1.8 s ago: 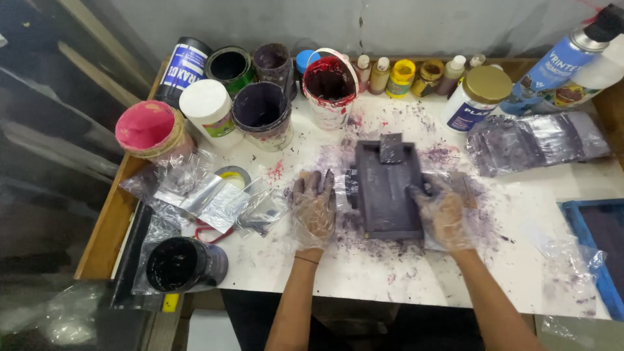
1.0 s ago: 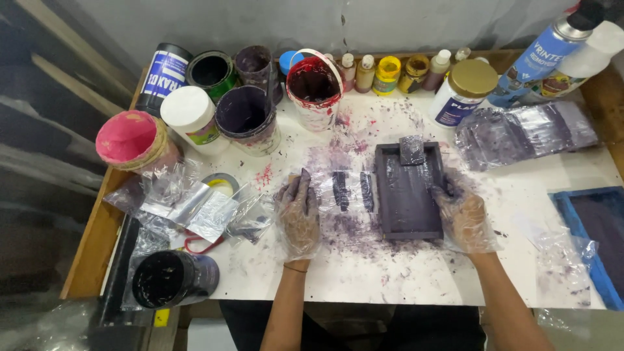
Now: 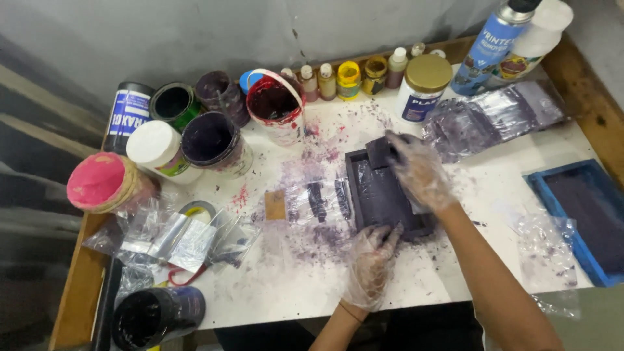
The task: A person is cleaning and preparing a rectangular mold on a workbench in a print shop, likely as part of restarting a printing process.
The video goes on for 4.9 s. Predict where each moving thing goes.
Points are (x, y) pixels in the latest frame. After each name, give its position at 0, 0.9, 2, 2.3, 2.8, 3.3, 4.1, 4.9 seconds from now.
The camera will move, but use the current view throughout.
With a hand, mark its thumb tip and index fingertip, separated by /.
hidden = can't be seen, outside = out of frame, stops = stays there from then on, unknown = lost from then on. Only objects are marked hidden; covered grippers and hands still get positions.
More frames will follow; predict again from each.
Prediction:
ink-stained purple screen frame: (388, 195) (386, 193) (387, 194) (386, 194) (381, 198) (386, 193) (426, 177) (361, 145)
small square squeegee: (381, 152) (376, 158) (381, 174) (377, 153) (322, 146) stops
clear plastic sheet with dark stripes: (333, 200) (333, 200) (333, 200) (333, 200) (333, 200) (333, 200) (333, 200) (347, 202)
left hand: (392, 239)/(397, 223) (396, 237)/(396, 224) (382, 239)/(388, 231) (389, 245)/(389, 237) (381, 238)/(370, 221) (304, 199)/(290, 185) (296, 203)/(291, 189) (294, 217)/(291, 183)
right hand: (391, 158)/(386, 139) (378, 158)/(379, 163) (383, 171)/(371, 173) (384, 152)/(366, 140) (403, 158)/(392, 140) (416, 195)/(424, 178) (459, 177)/(453, 160) (370, 121)/(362, 108)

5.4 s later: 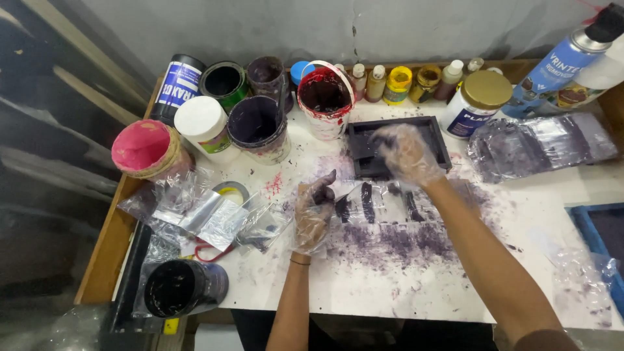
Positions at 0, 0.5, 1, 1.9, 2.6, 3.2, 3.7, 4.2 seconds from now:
clear plastic sheet with dark stripes: (385, 203) (380, 208) (399, 210) (565, 143) (540, 142) (512, 140) stops
left hand: (331, 196)/(333, 172) (327, 194)/(317, 170) (339, 200)/(324, 173) (544, 154)/(525, 123) (515, 145)/(509, 125) (472, 161)/(478, 139) (302, 214)/(308, 200) (269, 253)/(274, 237)
right hand: (383, 148)/(377, 140) (424, 195)/(407, 183) (450, 202)/(442, 190) outside (604, 126)/(615, 110) outside (337, 223)/(334, 215) (274, 206)/(278, 202)

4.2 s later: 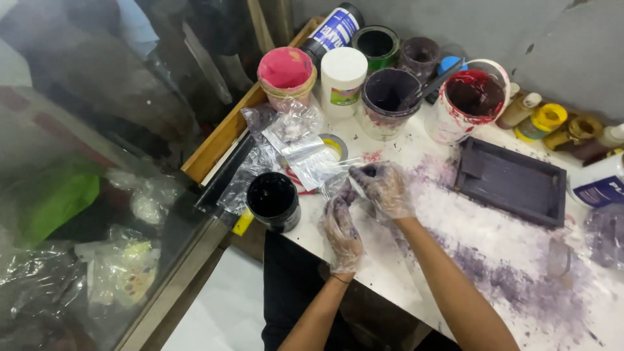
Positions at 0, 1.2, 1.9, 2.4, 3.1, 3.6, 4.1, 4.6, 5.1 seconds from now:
clear plastic sheet: (343, 183) (355, 177) (388, 179) (441, 200) (424, 204) (427, 204) (433, 210) (443, 205) (505, 221)
left hand: (339, 211)/(348, 201) (350, 205)/(342, 190) (328, 198)/(316, 190) (335, 182)/(328, 175) (321, 170)/(352, 156) (300, 176)/(340, 147) (347, 168)/(366, 163) (410, 203)/(423, 179) (435, 249)/(442, 209)
right hand: (352, 176)/(356, 174) (372, 177)/(373, 171) (428, 158)/(429, 158) (448, 207)/(452, 186) (427, 219)/(425, 191) (420, 215)/(415, 205) (428, 215)/(419, 208) (442, 225)/(442, 204) (513, 247)/(515, 218)

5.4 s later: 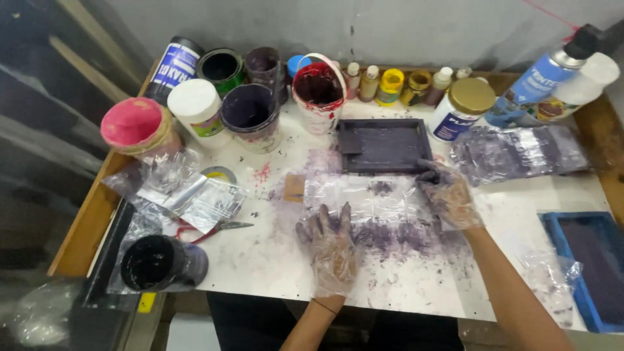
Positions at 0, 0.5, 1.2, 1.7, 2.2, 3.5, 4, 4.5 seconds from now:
ink-stained purple screen frame: (384, 146) (384, 146) (386, 147) (375, 165) (351, 191) stops
small square squeegee: (350, 142) (350, 142) (350, 142) (350, 142) (350, 142) (350, 142) (351, 152) (349, 162)
clear plastic sheet: (369, 199) (379, 198) (364, 213) (385, 203) stops
left hand: (370, 241)/(346, 203) (351, 214)/(337, 188) (320, 208)/(319, 188) (319, 209)/(321, 191) (302, 196)/(298, 182) (326, 216)/(322, 188) (357, 229)/(326, 186) (351, 242)/(326, 186)
right hand: (422, 179)/(417, 162) (431, 183)/(429, 163) (425, 159)/(430, 150) (408, 195)/(389, 188) (348, 241)/(334, 233) (358, 189)/(350, 172) (354, 162)/(350, 150) (357, 173)/(354, 169)

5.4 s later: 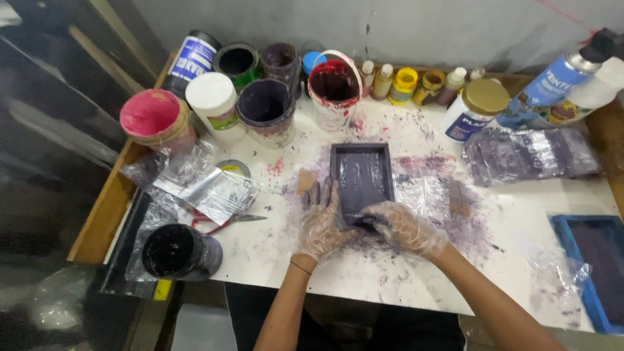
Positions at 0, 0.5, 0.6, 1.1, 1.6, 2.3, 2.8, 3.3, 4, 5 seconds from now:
ink-stained purple screen frame: (362, 187) (363, 187) (364, 187) (361, 188) (361, 186) (311, 180) (338, 189) (364, 195) stops
small square squeegee: (363, 221) (362, 150) (362, 148) (362, 148) (362, 148) (362, 148) (362, 148) (362, 148) (362, 148) (368, 213)
left hand: (358, 239)/(338, 183) (355, 237)/(337, 181) (356, 237)/(337, 180) (337, 197)/(324, 171) (323, 185)/(326, 177) (280, 189)/(272, 177) (312, 193)/(304, 185) (333, 200)/(326, 187) (342, 200)/(330, 181) (344, 199)/(332, 184)
right hand: (371, 219)/(362, 210) (370, 156)/(361, 145) (370, 152)/(362, 140) (426, 202)/(416, 179) (401, 213)/(391, 189) (396, 205)/(390, 186) (398, 205)/(393, 188) (409, 214)/(399, 191) (391, 168)/(390, 147) (378, 227)/(361, 215)

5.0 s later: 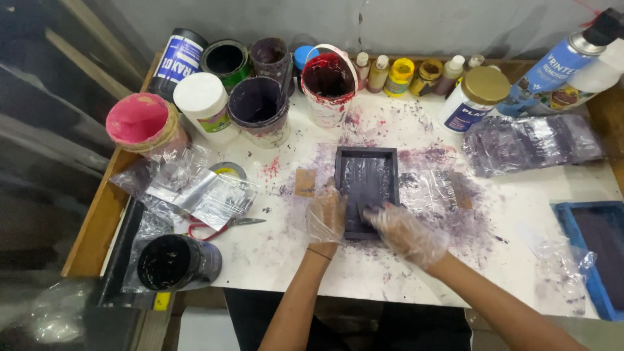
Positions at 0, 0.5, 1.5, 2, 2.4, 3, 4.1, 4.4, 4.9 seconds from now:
ink-stained purple screen frame: (368, 193) (368, 194) (363, 193) (327, 187) (341, 184) (404, 191) stops
small square squeegee: (371, 214) (369, 170) (346, 154) (346, 154) (346, 154) (346, 154) (346, 154) (407, 163) (410, 159)
left hand: (344, 199)/(332, 184) (343, 199)/(332, 185) (339, 198)/(325, 181) (306, 200)/(293, 185) (319, 194)/(303, 181) (383, 196)/(372, 201) (372, 193)/(371, 180) (375, 198)/(376, 185) (381, 201)/(382, 191)
right hand: (380, 226)/(363, 215) (373, 172)/(366, 156) (444, 212)/(436, 178) (445, 213)/(439, 180) (446, 211)/(440, 180) (442, 210)/(439, 180) (452, 175)/(450, 157) (387, 168)/(408, 153) (412, 161)/(406, 148)

